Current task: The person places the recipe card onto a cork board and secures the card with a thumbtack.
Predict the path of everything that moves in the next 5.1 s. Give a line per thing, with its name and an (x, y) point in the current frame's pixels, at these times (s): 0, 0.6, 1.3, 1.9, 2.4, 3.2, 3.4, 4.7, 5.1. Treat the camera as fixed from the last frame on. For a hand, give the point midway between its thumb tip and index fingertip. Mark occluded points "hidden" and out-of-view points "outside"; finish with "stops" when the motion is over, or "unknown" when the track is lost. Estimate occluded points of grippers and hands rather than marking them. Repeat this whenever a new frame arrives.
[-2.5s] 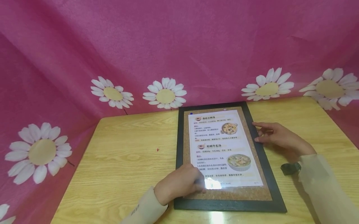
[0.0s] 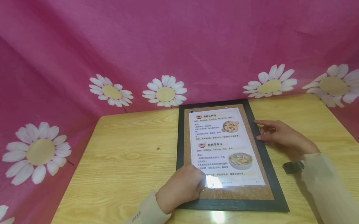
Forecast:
red thumbtack: (158, 149) (158, 149) hidden hidden hidden hidden hidden (186, 152) (194, 153)
left hand: (197, 184) (194, 173) (174, 148) (167, 146) (165, 148) (161, 150) (161, 151) (189, 151) (196, 151)

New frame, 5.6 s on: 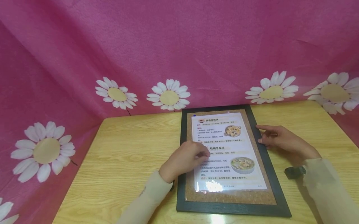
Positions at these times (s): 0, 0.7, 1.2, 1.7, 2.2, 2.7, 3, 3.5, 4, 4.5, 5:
red thumbtack: (209, 157) (220, 159) (231, 159) (240, 166) (247, 177) hidden hidden hidden hidden hidden (256, 195)
left hand: (210, 155) (220, 158) (230, 158) (239, 163) (246, 174) (250, 180) (249, 181) (248, 181) (250, 184) (254, 188) (257, 191)

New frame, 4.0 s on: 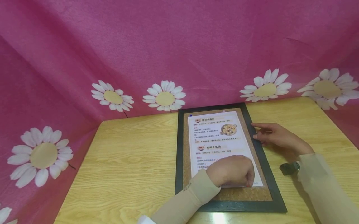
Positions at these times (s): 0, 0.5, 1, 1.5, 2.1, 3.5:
left hand: (246, 181) (250, 186) (253, 188) (251, 187) (249, 184) unknown

